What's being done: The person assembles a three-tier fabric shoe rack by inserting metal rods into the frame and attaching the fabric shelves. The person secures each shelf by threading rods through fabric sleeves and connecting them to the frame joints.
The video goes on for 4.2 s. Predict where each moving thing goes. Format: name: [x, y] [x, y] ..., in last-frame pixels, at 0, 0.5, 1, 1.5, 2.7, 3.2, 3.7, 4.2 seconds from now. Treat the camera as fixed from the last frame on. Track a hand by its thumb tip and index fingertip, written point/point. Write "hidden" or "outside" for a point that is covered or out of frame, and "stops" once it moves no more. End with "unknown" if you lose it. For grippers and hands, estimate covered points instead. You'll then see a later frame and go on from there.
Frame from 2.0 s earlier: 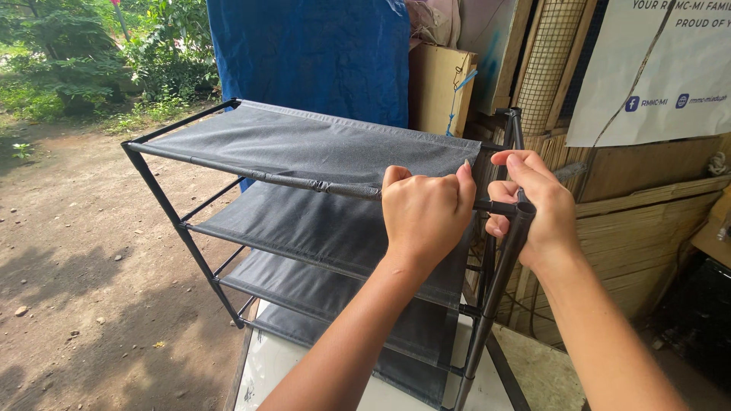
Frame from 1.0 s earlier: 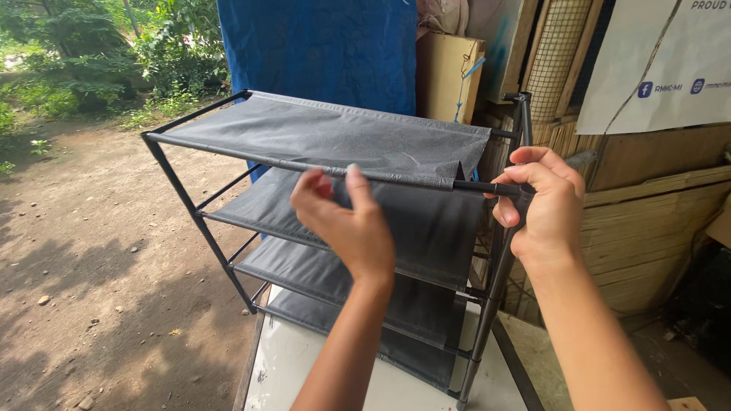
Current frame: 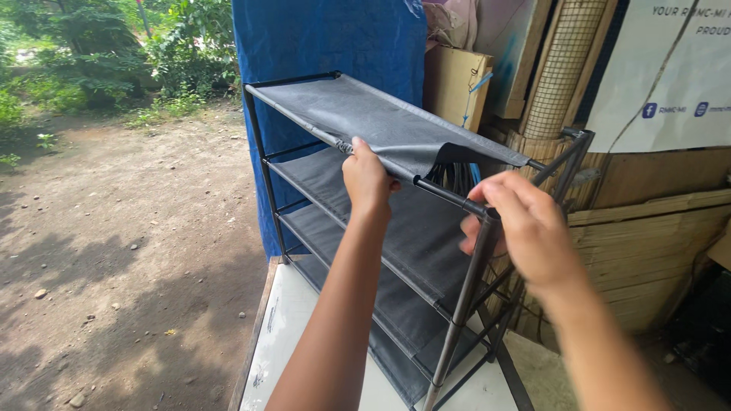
black shoe rack with grey fabric shelves: [394, 234] [399, 230] [399, 229] [403, 232] [398, 239] [412, 237] [401, 244] [371, 244]
left hand: [355, 139]/[381, 161] [357, 141]/[386, 161] [355, 144]/[380, 161] [360, 148]/[376, 164] [385, 153]/[401, 164] [354, 130]/[340, 154] [294, 156]/[302, 162] [234, 162]/[243, 150]
right hand: [493, 186]/[474, 197] [471, 289]/[422, 205] [453, 224]/[439, 213] [426, 211]/[435, 212] [570, 137]/[544, 156] [555, 152]/[556, 180] [537, 167]/[527, 184] [467, 171]/[462, 197]

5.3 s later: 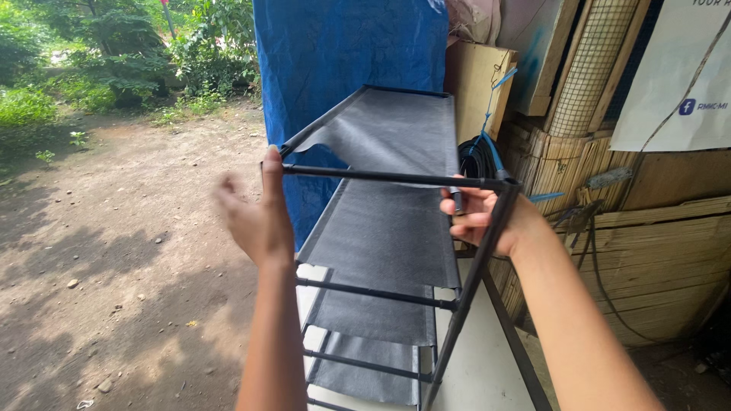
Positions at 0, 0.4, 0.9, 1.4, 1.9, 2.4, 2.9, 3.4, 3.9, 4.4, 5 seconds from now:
black shoe rack with grey fabric shelves: [383, 240] [360, 241] [334, 249] [335, 247] [323, 247] [328, 224] [404, 232] [396, 234] [400, 237] [400, 239] [413, 239]
left hand: [276, 156]/[237, 181] [222, 169]/[238, 209] [412, 158]/[394, 190] [400, 160]/[395, 187] [291, 148]/[302, 165] [214, 134]/[237, 140] [272, 128]/[274, 132] [294, 156]/[314, 181] [290, 161]/[301, 175] [275, 154]/[295, 181] [267, 167]/[277, 184]
right hand: [458, 176]/[448, 193] [421, 161]/[429, 184] [412, 175]/[399, 187] [408, 143]/[401, 157] [379, 125]/[375, 136] [327, 110]/[308, 132] [340, 105]/[319, 130] [339, 140]/[337, 155] [330, 163]/[335, 187] [302, 179]/[295, 168] [285, 201]/[291, 177]

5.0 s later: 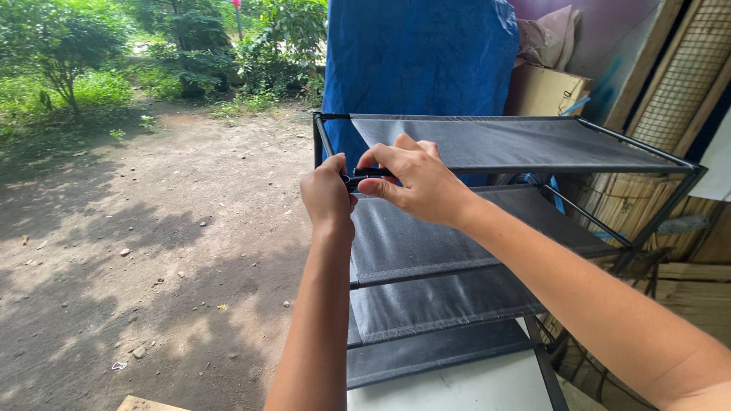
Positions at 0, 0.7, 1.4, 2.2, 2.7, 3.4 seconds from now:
right hand: [358, 190]/[363, 168] [353, 193]/[389, 188] [366, 181]/[380, 181] [352, 189]/[382, 184] [352, 191]/[386, 189] [478, 144]/[480, 161]

